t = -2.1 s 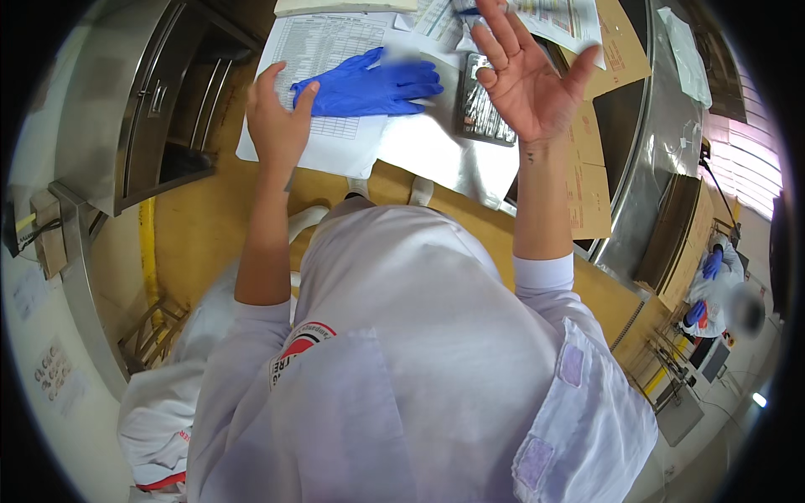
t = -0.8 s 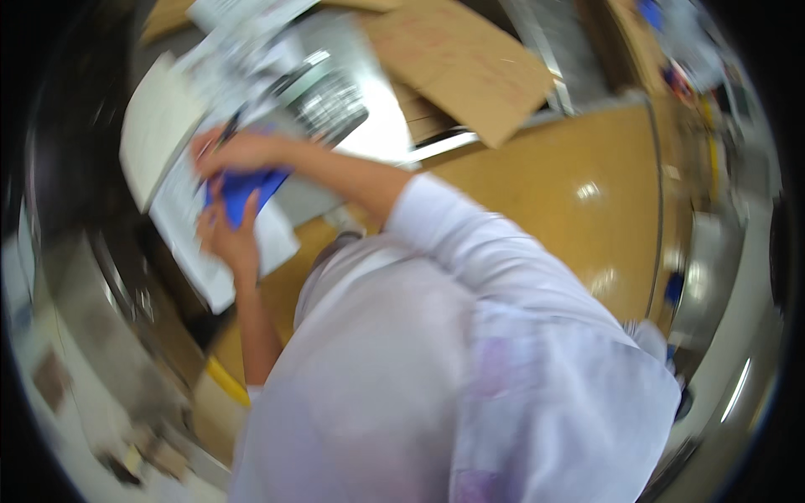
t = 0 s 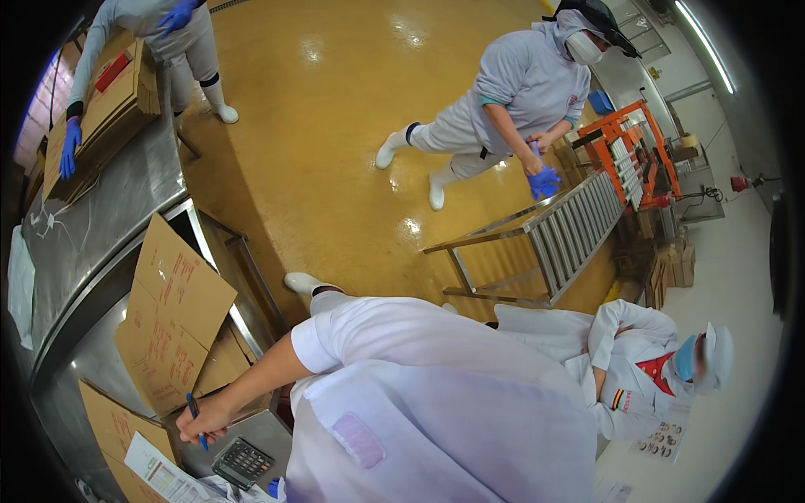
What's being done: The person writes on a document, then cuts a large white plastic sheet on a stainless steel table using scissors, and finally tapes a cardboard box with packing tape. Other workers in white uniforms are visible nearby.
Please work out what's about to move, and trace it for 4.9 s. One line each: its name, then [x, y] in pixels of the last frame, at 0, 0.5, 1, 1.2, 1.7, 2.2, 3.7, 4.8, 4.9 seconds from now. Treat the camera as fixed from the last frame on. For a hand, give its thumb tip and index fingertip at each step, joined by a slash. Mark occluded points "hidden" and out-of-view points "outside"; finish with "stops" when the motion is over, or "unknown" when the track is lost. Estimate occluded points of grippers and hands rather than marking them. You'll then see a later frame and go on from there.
blue rubber glove: [273, 488] [278, 489] [293, 496] [298, 494] [325, 491] [316, 497] [320, 498] [309, 490] [314, 496]
blue ballpoint pen: [196, 420] [212, 473] [239, 490] [263, 493] outside hidden outside [271, 492] [274, 497]
left hand: [267, 439]/[247, 456] [273, 453]/[256, 470] [294, 470]/[281, 487] [298, 470]/[285, 486] [318, 480]/[314, 501] [317, 500]/outside [318, 496]/outside [309, 483]/[312, 502] [313, 489]/outside
right hand: [185, 438]/[199, 440] [231, 498]/[223, 492] outside outside outside outside [313, 502]/[312, 500] [293, 497]/[291, 491] [297, 500]/[294, 496]

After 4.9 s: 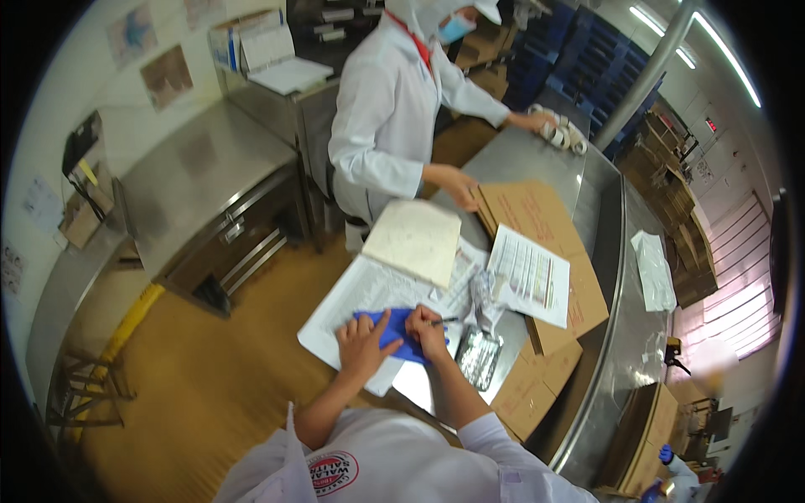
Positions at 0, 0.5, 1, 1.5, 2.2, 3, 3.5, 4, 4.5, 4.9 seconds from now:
blue rubber glove: [395, 333] [389, 331] [393, 330] [392, 331] [393, 331] [396, 333] [395, 331] [394, 330] [397, 334] [360, 316]
blue ballpoint pen: [438, 322] [436, 321] [439, 323] [434, 321] [435, 321] [433, 324] [433, 320] [433, 320] [486, 281] [461, 290]
left hand: [398, 342]/[388, 313] [395, 342]/[386, 313] [397, 341]/[390, 313] [397, 343]/[390, 314] [396, 343]/[390, 314] [398, 344]/[391, 315] [400, 342]/[392, 313] [398, 340]/[388, 312] [385, 336]/[386, 316] [350, 320]/[350, 300]
right hand: [410, 317]/[415, 325] [407, 320]/[414, 326] [409, 324]/[413, 329] [403, 324]/[407, 327] [401, 325]/[407, 329] [402, 326]/[410, 330] [401, 322]/[410, 328] [404, 321]/[412, 329] [467, 284]/[467, 307] [477, 300]/[489, 312]

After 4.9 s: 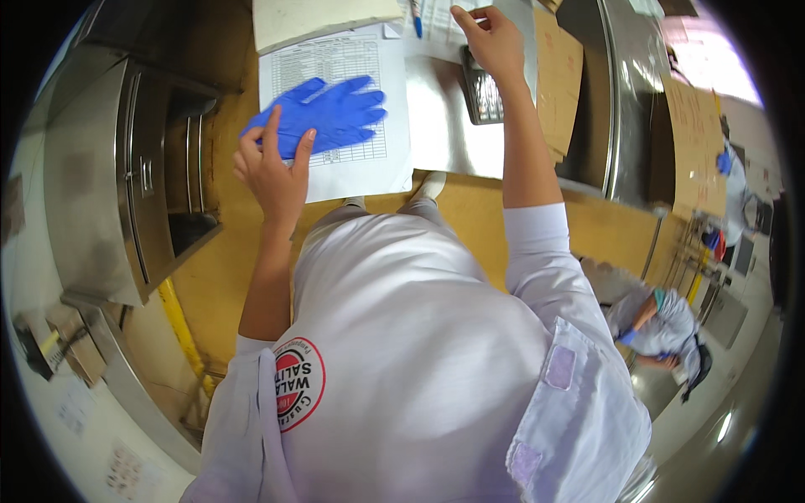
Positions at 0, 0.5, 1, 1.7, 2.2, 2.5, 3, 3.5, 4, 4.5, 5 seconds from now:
blue rubber glove: [317, 116] [428, 98] [490, 113] stops
left hand: [306, 134]/[287, 114] [437, 114]/[417, 98] [514, 196]/[525, 173] [440, 209]/[437, 198] [470, 214]/[464, 205] [522, 237]/[515, 231] [563, 246]/[557, 238] [585, 263]/[581, 254] [606, 249]/[602, 244] [645, 282]/[640, 278] [620, 246]/[614, 243]
right hand: [451, 13]/[472, 22] [469, 101]/[529, 82] [518, 242]/[530, 238] [433, 290]/[431, 286] [452, 279]/[445, 278] [501, 263]/[498, 257] [509, 271]/[506, 266] [530, 303]/[528, 300] [526, 301]/[524, 298] [606, 313]/[607, 310] [602, 318]/[600, 318]

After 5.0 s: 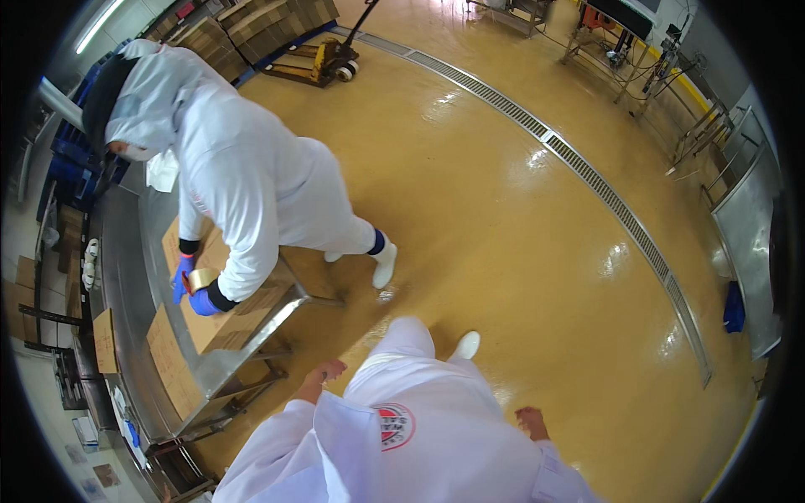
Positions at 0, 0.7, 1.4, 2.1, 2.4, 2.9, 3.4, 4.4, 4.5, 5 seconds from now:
large white plastic sheet: [162, 171] [162, 171] [162, 171] [162, 171] [162, 171] [162, 171] [162, 171] [185, 150] [184, 150] [181, 157]
left hand: [346, 366]/[344, 367] [412, 222]/[409, 230] [369, 146]/[371, 151] [268, 70]/[267, 76] [240, 57]/[237, 59] [207, 90]/[203, 94] [189, 97]/[186, 101] [189, 120]/[185, 125] [186, 121]/[182, 125] [131, 143]/[131, 150]
right hand: [514, 413]/[513, 412] [552, 228]/[548, 229] [457, 61]/[458, 62] [346, 53]/[345, 57] [326, 57]/[328, 59] [210, 98]/[210, 100] [172, 128]/[171, 130] [179, 142]/[181, 142] [169, 137]/[172, 138] [180, 132]/[187, 125]

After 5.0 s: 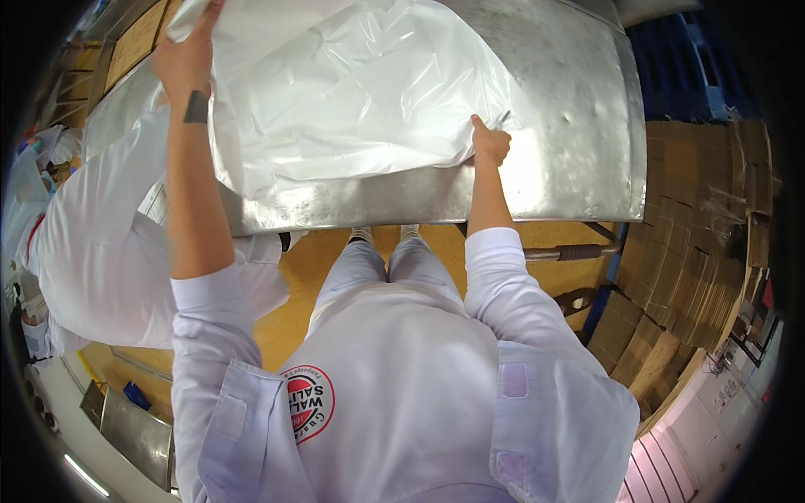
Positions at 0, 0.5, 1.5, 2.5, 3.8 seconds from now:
large white plastic sheet: [358, 94] [668, 5] [443, 63] [476, 56] [407, 30]

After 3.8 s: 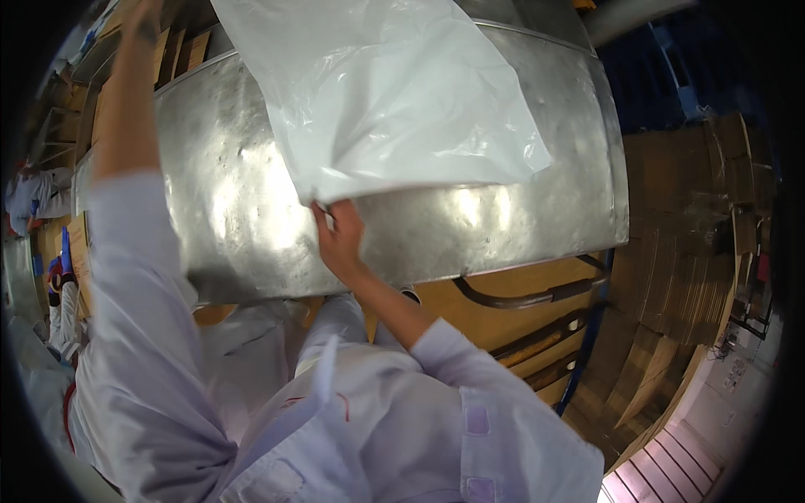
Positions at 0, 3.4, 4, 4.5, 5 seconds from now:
large white plastic sheet: [390, 88] [295, 316] [328, 183] [317, 75] outside
small metal scissors: hidden [753, 223] [560, 185] hidden hidden
left hand: outside [76, 316]/[83, 304] [178, 234]/[185, 237] unknown
right hand: [315, 210]/[321, 203] [719, 214]/[728, 191] [548, 186]/[546, 199] unknown

